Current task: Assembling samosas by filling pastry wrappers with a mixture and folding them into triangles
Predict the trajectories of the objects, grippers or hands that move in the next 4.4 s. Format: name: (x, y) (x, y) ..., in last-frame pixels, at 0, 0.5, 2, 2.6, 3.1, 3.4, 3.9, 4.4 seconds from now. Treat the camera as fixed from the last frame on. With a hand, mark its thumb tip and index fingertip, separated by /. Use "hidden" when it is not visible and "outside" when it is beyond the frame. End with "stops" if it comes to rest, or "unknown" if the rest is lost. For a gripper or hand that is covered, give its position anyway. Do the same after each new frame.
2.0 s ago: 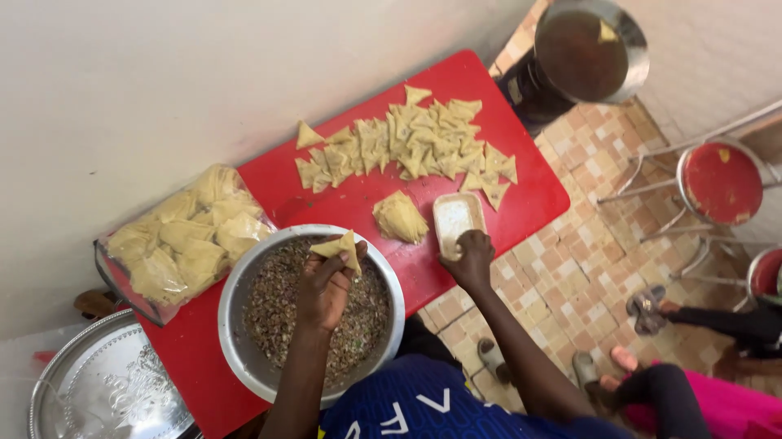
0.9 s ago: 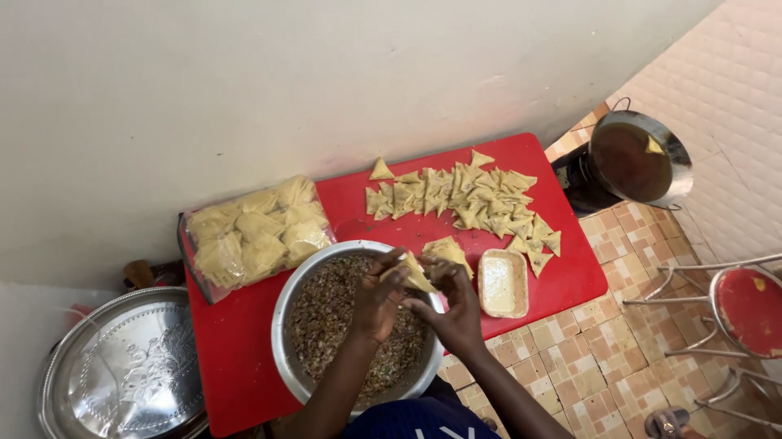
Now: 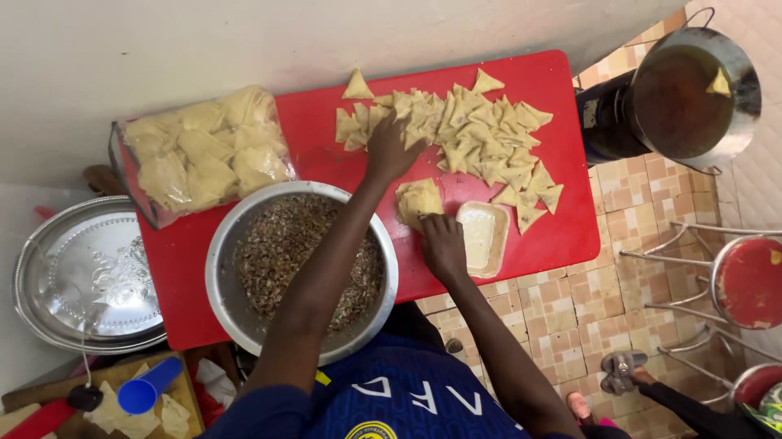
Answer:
triangular pastry samosa smeared with white paste: (419, 199) (420, 203) (264, 260) (250, 303) (249, 286) (244, 280) (244, 278) (262, 274)
metal spoon: hidden hidden hidden hidden hidden hidden (379, 290) (370, 254)
left hand: (426, 143)/(410, 118) (349, 254)/(351, 240) (259, 265)/(250, 262) (286, 361)/(272, 278) (274, 319)/(272, 280) (265, 311)/(264, 276) (262, 307)/(256, 272) (277, 300)/(275, 269)
right hand: (425, 237)/(421, 224) (421, 230)/(420, 215) (269, 264)/(271, 261) (235, 288)/(234, 279) (231, 262)/(234, 257) (348, 287)/(353, 289) (356, 304)/(351, 299) (309, 309)/(315, 299)

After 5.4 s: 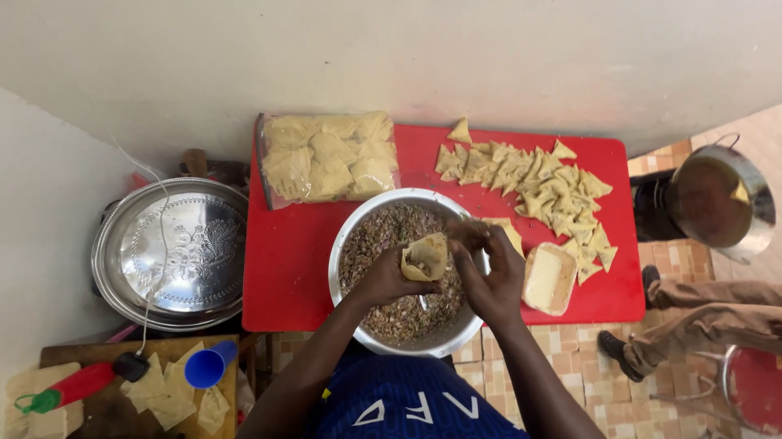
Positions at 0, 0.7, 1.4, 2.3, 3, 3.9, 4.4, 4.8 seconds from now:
triangular pastry samosa smeared with white paste: (424, 257) (430, 244) (451, 260) (502, 251) (499, 251) (465, 235) (478, 252) (500, 262)
left hand: (439, 291)/(436, 266) (440, 266)/(445, 256) (471, 267)/(477, 262) (500, 251)/(496, 243) (502, 256)/(497, 243) (460, 231)/(459, 229) (469, 243)/(465, 230) (476, 240)/(493, 240)
right hand: (453, 239)/(461, 236) (436, 276)/(431, 269) (460, 276)/(463, 274) (526, 309)/(536, 297) (548, 271)/(565, 278) (454, 261)/(470, 249) (464, 265)/(498, 246) (495, 267)/(511, 261)

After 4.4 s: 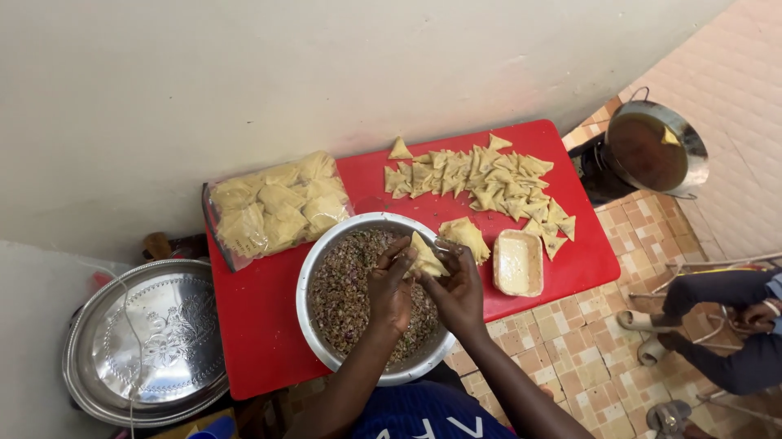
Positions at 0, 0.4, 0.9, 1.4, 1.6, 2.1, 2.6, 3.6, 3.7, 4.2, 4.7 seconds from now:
triangular pastry samosa smeared with white paste: (424, 257) (448, 260) (460, 233) (478, 239) (471, 241) (483, 236) (460, 234) (486, 237) (488, 236) (501, 232) (501, 233)
left hand: (413, 251)/(409, 240) (420, 246)/(440, 241) (474, 237)/(463, 229) (470, 225)/(476, 224) (464, 230)/(469, 227) (472, 227)/(480, 230) (451, 221)/(459, 222) (476, 215)/(480, 211) (478, 216)/(482, 211) (489, 216)/(489, 210) (491, 218)/(491, 212)
right hand: (414, 273)/(440, 246) (447, 266)/(458, 256) (513, 286)/(525, 271) (495, 284)/(502, 270) (493, 283)/(509, 277) (487, 255)/(492, 245) (472, 268)/(480, 254) (494, 278)/(513, 277) (512, 263)/(523, 267) (507, 253)/(504, 239) (495, 263)/(501, 244)

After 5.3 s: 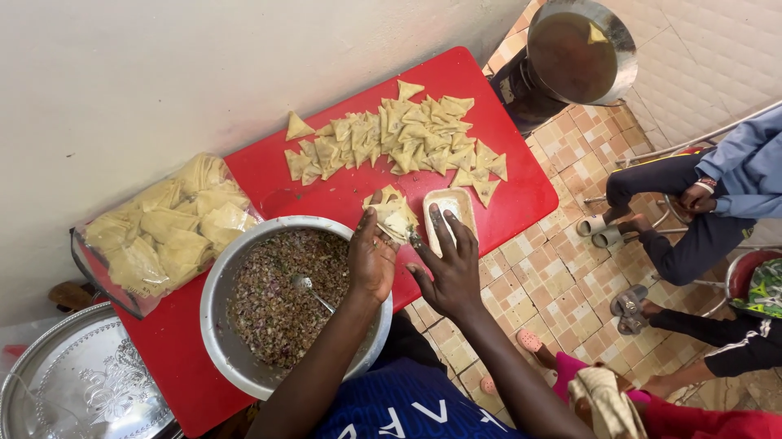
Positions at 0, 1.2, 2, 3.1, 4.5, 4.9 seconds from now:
triangular pastry samosa smeared with white paste: (393, 219) (445, 216) (519, 203) stops
triangular pastry samosa: hidden hidden hidden (384, 214) (315, 270) (305, 306)
left hand: (370, 207)/(377, 192) (434, 196)/(442, 190) (516, 163)/(515, 175) (255, 314)/(240, 300) (321, 288)/(303, 272) (311, 313)/(290, 277)
right hand: (404, 265)/(414, 245) (535, 236)/(516, 223) (608, 230)/(586, 221) (396, 240)/(388, 231) (330, 266)/(334, 254) (306, 292)/(303, 273)

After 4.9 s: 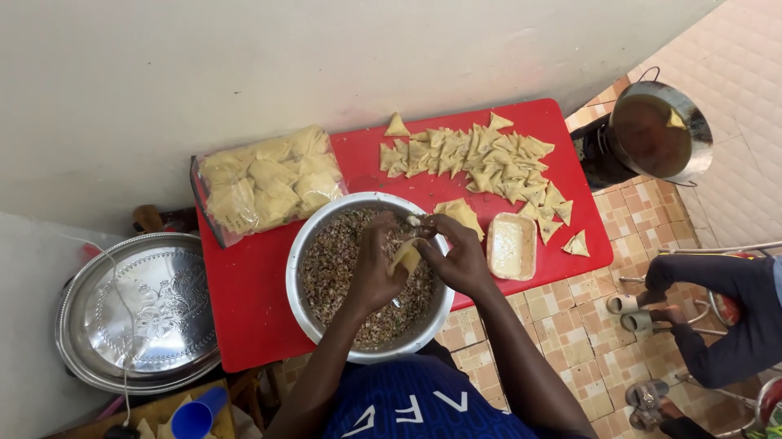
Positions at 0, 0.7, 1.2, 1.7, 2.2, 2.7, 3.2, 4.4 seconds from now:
triangular pastry samosa: (407, 255) (341, 263) (316, 277) (316, 277) (354, 276) (370, 287) (381, 291) (365, 244)
metal spoon: (385, 277) (373, 266) (397, 281) (402, 307) (388, 274) hidden hidden hidden
left hand: (406, 264)/(398, 228) (364, 286)/(349, 247) (356, 305)/(350, 287) (349, 301)/(336, 272) (352, 294)/(358, 262) (388, 307)/(374, 251) (395, 292)/(397, 265) (393, 272)/(387, 252)
right hand: (414, 242)/(418, 224) (375, 288)/(381, 276) (403, 283)/(402, 273) (413, 308)/(406, 302) (397, 280)/(399, 274) (375, 283)/(388, 270) (387, 266)/(393, 263) (392, 281)/(369, 235)

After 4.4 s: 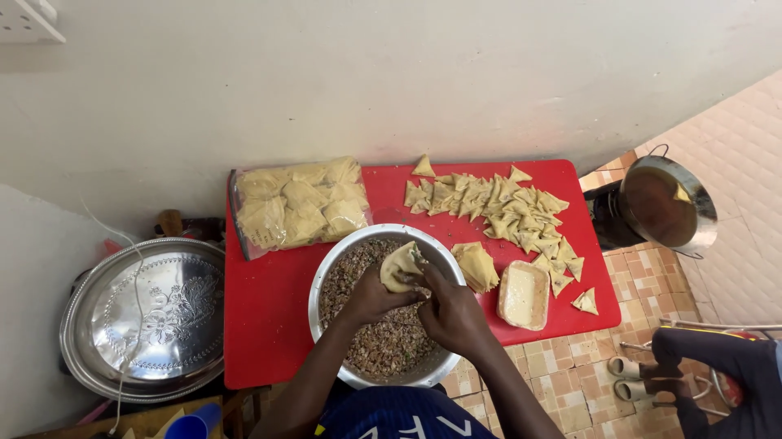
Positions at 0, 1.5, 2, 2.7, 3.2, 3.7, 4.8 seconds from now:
triangular pastry samosa: (402, 267) (443, 270) (451, 275) (464, 288) (452, 279) (460, 273) (563, 229)
left hand: (423, 298)/(418, 278) (442, 269)/(438, 264) (456, 279)/(454, 266) (452, 296)/(453, 274) (446, 286)/(446, 267) (457, 264)/(451, 254) (565, 240)/(571, 230)
right hand: (427, 305)/(411, 258) (509, 327)/(519, 315) (494, 312)/(507, 308) (479, 293)/(488, 282) (456, 297)/(468, 284) (451, 292)/(472, 264) (581, 330)/(586, 318)

